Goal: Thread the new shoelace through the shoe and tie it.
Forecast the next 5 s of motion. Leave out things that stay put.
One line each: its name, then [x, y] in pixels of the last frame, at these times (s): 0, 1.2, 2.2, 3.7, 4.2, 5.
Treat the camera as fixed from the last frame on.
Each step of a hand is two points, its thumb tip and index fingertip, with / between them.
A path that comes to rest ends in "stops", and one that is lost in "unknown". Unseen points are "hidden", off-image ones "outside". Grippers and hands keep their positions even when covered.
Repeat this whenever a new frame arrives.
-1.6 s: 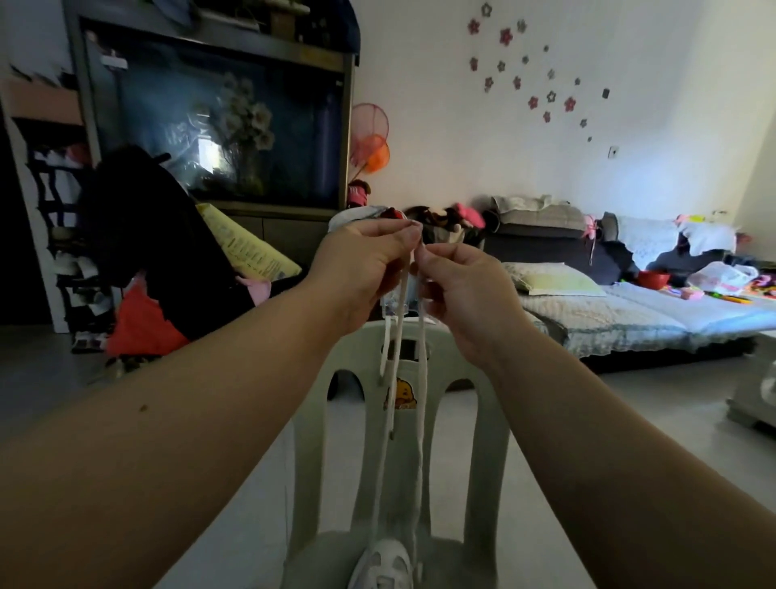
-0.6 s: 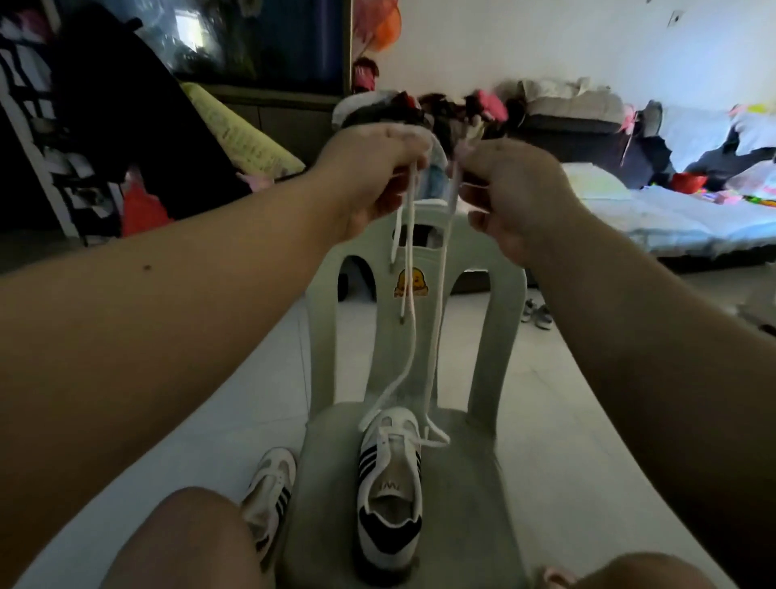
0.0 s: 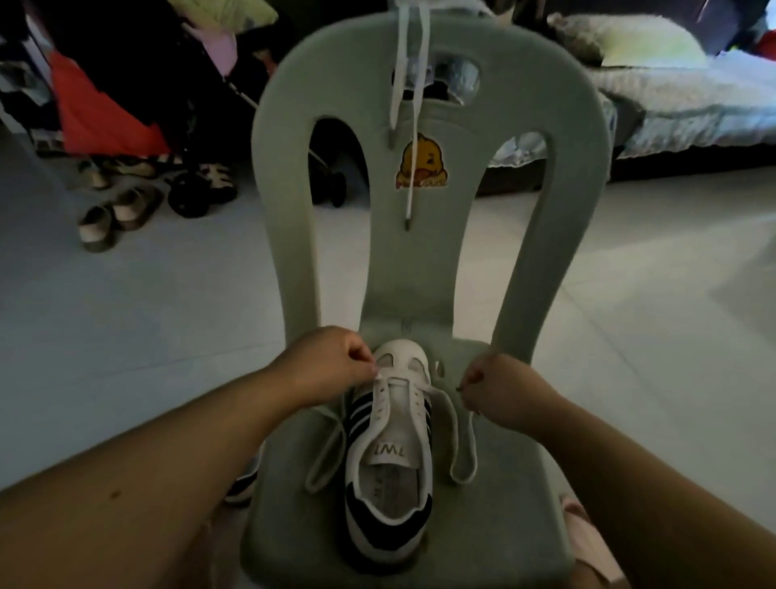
white sneaker with black stripes: [389, 455] [400, 450] [406, 444] [383, 452] stops
white flat shoelace: [439, 393] [517, 306] [475, 330] [331, 432] [329, 436] [344, 365]
left hand: [384, 365]/[381, 369] [442, 347]/[435, 372] [449, 341]/[444, 350] [364, 391]/[370, 390] [366, 387]/[371, 389] [309, 315]/[315, 324]
right hand: [461, 387]/[459, 401] [619, 223]/[619, 270] [541, 285]/[536, 323] [386, 382]/[386, 380] [382, 379]/[381, 378] [386, 393]/[370, 376]

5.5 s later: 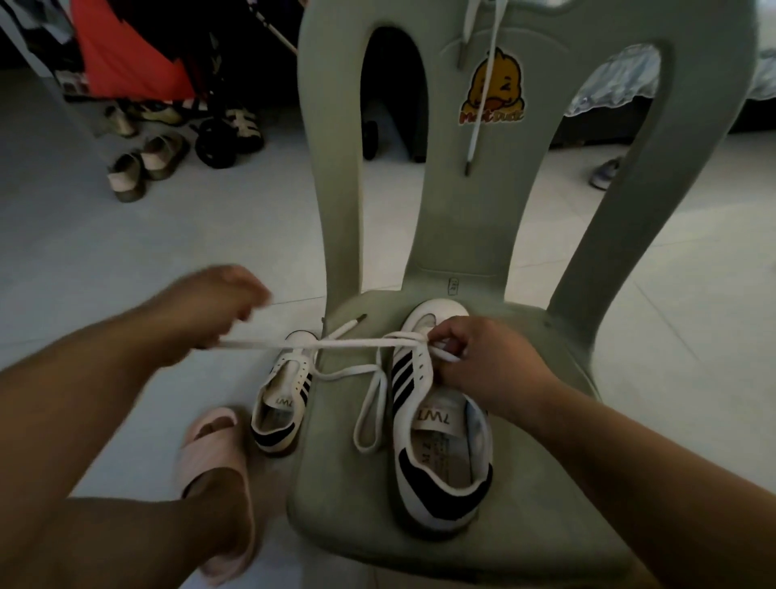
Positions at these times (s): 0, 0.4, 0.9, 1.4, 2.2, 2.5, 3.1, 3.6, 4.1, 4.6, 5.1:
white flat shoelace: [358, 344] [373, 408] [369, 354] [446, 344] [428, 346] [409, 351] [382, 380] [392, 306] [373, 267] [360, 357] [404, 340]
left hand: [263, 290]/[268, 298] [438, 340]/[425, 339] [284, 367]/[258, 379] [428, 352]/[413, 353] [420, 344]/[417, 352] [401, 373]/[396, 378] [407, 336]/[413, 307] [381, 283]/[371, 310] [289, 252]/[299, 283] [375, 284]/[368, 316] [394, 268]/[417, 286]
right hand: [429, 367]/[419, 341] [434, 361]/[424, 332] [451, 368]/[446, 315] [435, 364]/[453, 315] [440, 351]/[439, 339] [442, 345]/[436, 344] [400, 339]/[406, 337] [417, 328]/[407, 326] [450, 267]/[442, 286] [344, 290]/[340, 303] [400, 265]/[398, 284]

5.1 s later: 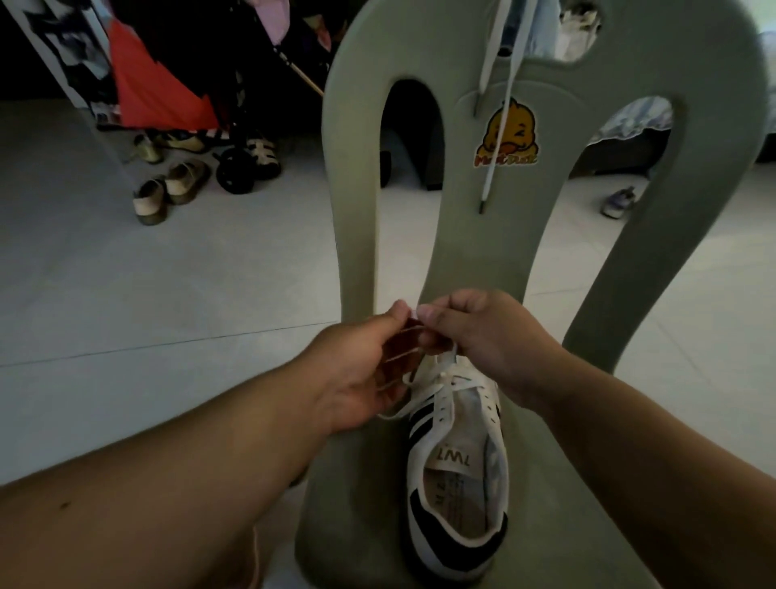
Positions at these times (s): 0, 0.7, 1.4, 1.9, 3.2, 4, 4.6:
white flat shoelace: [418, 379] [412, 376] [429, 372] [400, 327] [369, 361] [366, 364] [372, 360]
left hand: [410, 307]/[432, 324] [288, 254]/[298, 244] [413, 316]/[432, 312] [329, 273]/[344, 274] [481, 373]/[492, 366] [484, 386]/[493, 388] [480, 386]/[495, 386]
right hand: [416, 305]/[414, 324] [463, 352]/[464, 366] [426, 319]/[423, 342] [428, 332]/[427, 358] [487, 414]/[485, 412] [499, 418]/[488, 402] [495, 411]/[486, 400]

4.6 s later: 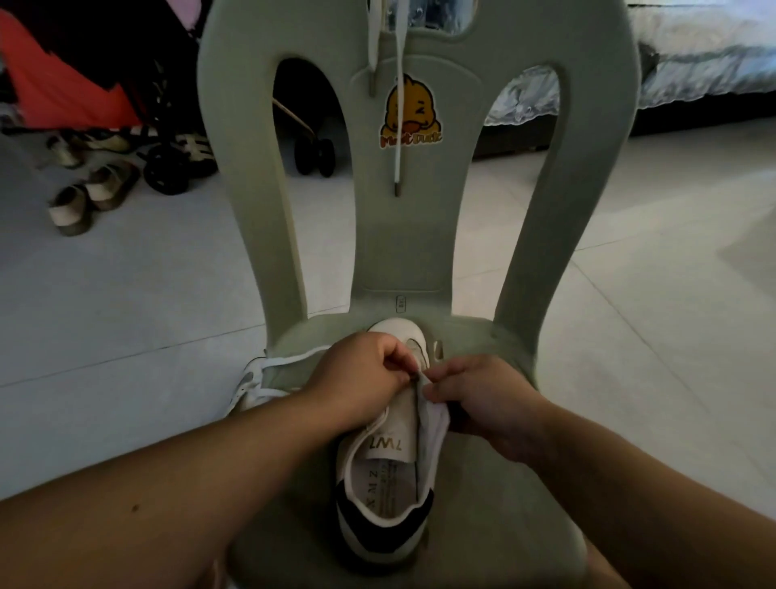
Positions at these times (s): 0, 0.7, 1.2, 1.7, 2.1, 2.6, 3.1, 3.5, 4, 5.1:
white flat shoelace: [295, 357] [437, 370] [458, 378] [406, 378] [471, 372] [405, 370] [414, 376] [418, 370] [460, 446] [443, 450]
left hand: [408, 370]/[421, 368] [406, 385]/[401, 333] [410, 374]/[404, 356] [411, 383]/[406, 365] [402, 380]/[403, 364] [401, 381]/[400, 344] [404, 378]/[406, 353] [415, 370]/[414, 364] [422, 371]/[415, 361] [353, 407]/[375, 383]
right hand: [422, 393]/[413, 383] [514, 342]/[508, 351] [578, 323]/[575, 327] [416, 378]/[422, 389] [589, 371]/[605, 389] [416, 377]/[426, 389] [434, 380]/[441, 399] [422, 368]/[426, 385] [442, 357]/[438, 381] [382, 372]/[372, 346]

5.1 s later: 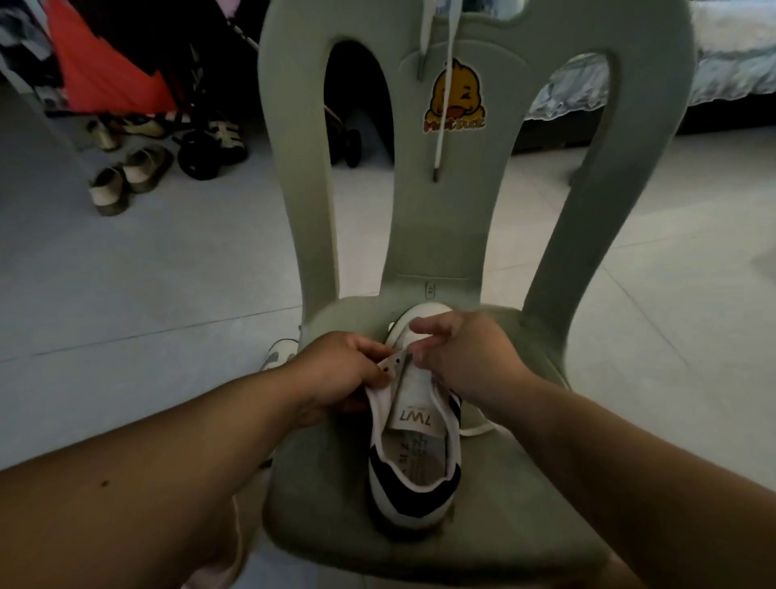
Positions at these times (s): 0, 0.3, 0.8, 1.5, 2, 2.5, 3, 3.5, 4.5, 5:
white sneaker with black stripes: [415, 420] [415, 419] [414, 421] [416, 419] [404, 411] [403, 410] [405, 412] [447, 403] stops
white flat shoelace: [473, 429] [402, 355] [403, 352] [403, 352] [400, 352] [341, 353] [415, 354] [392, 356] [419, 347] [439, 346]
left hand: [386, 382]/[407, 361] [385, 384]/[406, 361] [398, 369]/[414, 356] [404, 358]/[406, 359] [379, 337]/[381, 349] [211, 357]/[210, 365] [405, 360]/[403, 346] [309, 371]/[311, 376] [407, 368]/[401, 363] [432, 344]/[419, 360]
right hand: [415, 351]/[406, 326] [414, 359]/[404, 328] [401, 356]/[403, 332] [410, 349]/[399, 331] [399, 381]/[397, 333] [407, 377]/[410, 325] [401, 388]/[409, 334] [477, 377]/[483, 319] [460, 330]/[450, 332] [432, 353]/[430, 337]

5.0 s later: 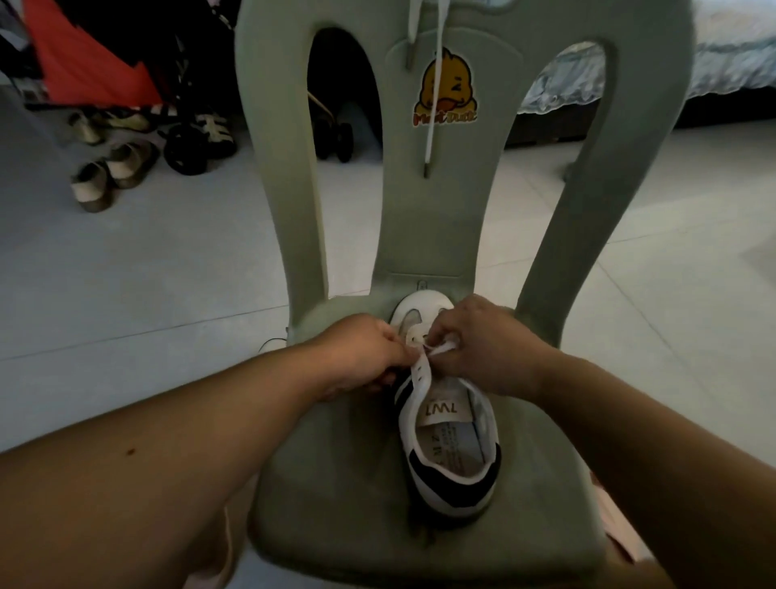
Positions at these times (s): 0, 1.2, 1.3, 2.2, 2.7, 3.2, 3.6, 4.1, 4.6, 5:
white flat shoelace: [430, 349] [340, 283] [332, 304] [382, 295] [389, 364] [405, 361] [419, 349] [451, 328] stops
left hand: [423, 346]/[410, 362] [242, 215]/[247, 255] [256, 232]/[263, 277] [282, 278]/[292, 304] [337, 266]/[366, 278] [409, 270]/[421, 282] [420, 314]/[421, 332] [464, 348]/[455, 356] [464, 354]/[462, 367] [470, 352]/[462, 362]
right hand: [423, 356]/[422, 339] [400, 326]/[408, 345] [376, 340]/[382, 337] [466, 282]/[458, 284] [378, 281]/[368, 301] [403, 288]/[390, 311] [438, 393]/[446, 348] [476, 374]/[468, 374] [476, 378]/[463, 375] [467, 353]/[462, 373]

